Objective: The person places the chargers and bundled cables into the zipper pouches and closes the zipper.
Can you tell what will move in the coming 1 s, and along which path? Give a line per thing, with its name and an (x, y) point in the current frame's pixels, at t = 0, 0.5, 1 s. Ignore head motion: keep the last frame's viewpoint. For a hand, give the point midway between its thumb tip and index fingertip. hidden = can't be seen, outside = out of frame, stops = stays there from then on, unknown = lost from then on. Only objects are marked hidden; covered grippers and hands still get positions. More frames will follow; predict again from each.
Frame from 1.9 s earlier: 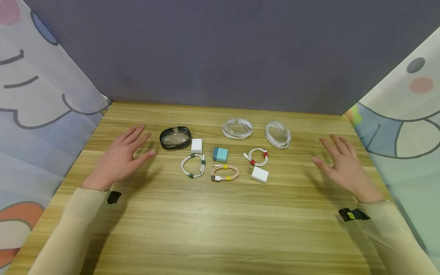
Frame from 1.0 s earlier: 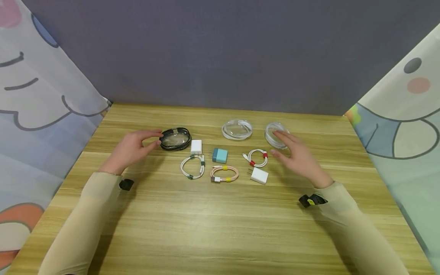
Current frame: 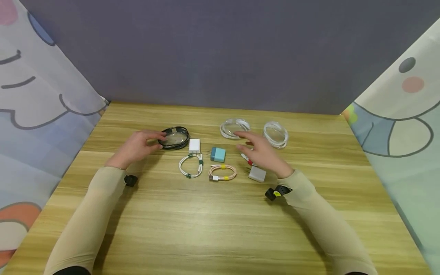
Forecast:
right hand: (235, 139) (221, 136) (205, 134)

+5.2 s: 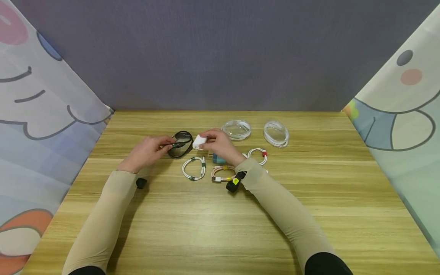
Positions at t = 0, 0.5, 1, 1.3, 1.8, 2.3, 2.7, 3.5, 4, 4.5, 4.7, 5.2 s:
white charger: (199, 142) (197, 143) (190, 145) (186, 146) (184, 150) (182, 151) stops
coiled white cable with green ties: (194, 169) (194, 169) (194, 169) (194, 169) (194, 169) (194, 169) (194, 169) (196, 171) (194, 167) (192, 159) (190, 155) (187, 155)
left hand: (170, 145) (169, 144) (165, 144) (163, 144) (163, 144) (161, 144) (159, 145) (160, 146) stops
right hand: (197, 142) (195, 143) (187, 145) (183, 147) (180, 149) (182, 147) (187, 153) (192, 161) (191, 157) (193, 150) (192, 148) (190, 147)

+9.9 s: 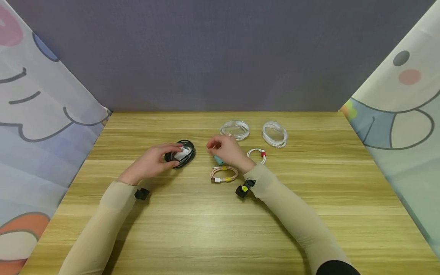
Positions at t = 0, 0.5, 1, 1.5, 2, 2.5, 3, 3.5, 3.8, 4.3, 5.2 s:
black-rimmed clear zipper pouch: (181, 154) (182, 154) (182, 155) (185, 160) (187, 164) (192, 174) (200, 183) stops
white charger: (181, 154) (182, 154) (183, 154) (185, 158) (189, 162) (195, 173) (202, 182) stops
coiled white cable with green ties: (183, 155) (184, 154) (185, 155) (187, 160) (190, 164) (195, 174) (202, 184) stops
blue charger: (219, 160) (219, 160) (219, 160) (219, 160) (221, 155) (221, 150) (223, 147) stops
coiled pink cable with yellow ties: (224, 174) (224, 174) (224, 174) (224, 174) (224, 168) (225, 163) (225, 159) stops
left hand: (177, 159) (179, 163) (179, 165) (180, 170) (180, 176) (184, 187) (191, 197) stops
right hand: (206, 150) (204, 163) (206, 188) (205, 197) (207, 189) (210, 178) stops

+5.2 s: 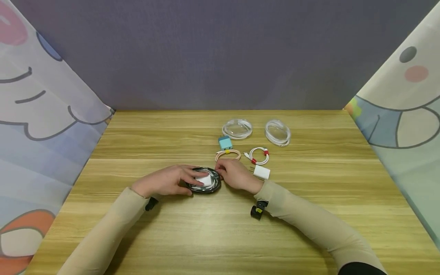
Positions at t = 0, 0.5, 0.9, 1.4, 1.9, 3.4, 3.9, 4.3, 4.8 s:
white charger: (205, 180) (205, 181) (205, 180) (204, 180) (207, 179) (214, 179) stops
left hand: (195, 193) (196, 192) (195, 192) (195, 191) (193, 188) (203, 191) stops
right hand: (215, 174) (217, 174) (219, 175) (224, 181) (223, 177) (223, 170) (228, 174) (230, 180) (227, 186)

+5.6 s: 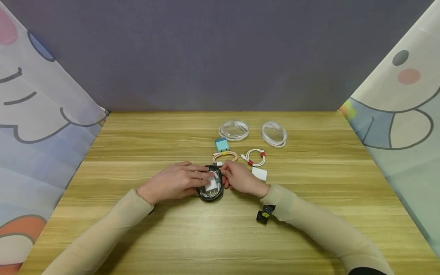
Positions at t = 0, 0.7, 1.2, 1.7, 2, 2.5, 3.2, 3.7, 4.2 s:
right hand: (220, 176) (222, 177) (224, 181) (225, 186) (225, 191) (225, 185) (224, 180) (226, 182) (230, 186)

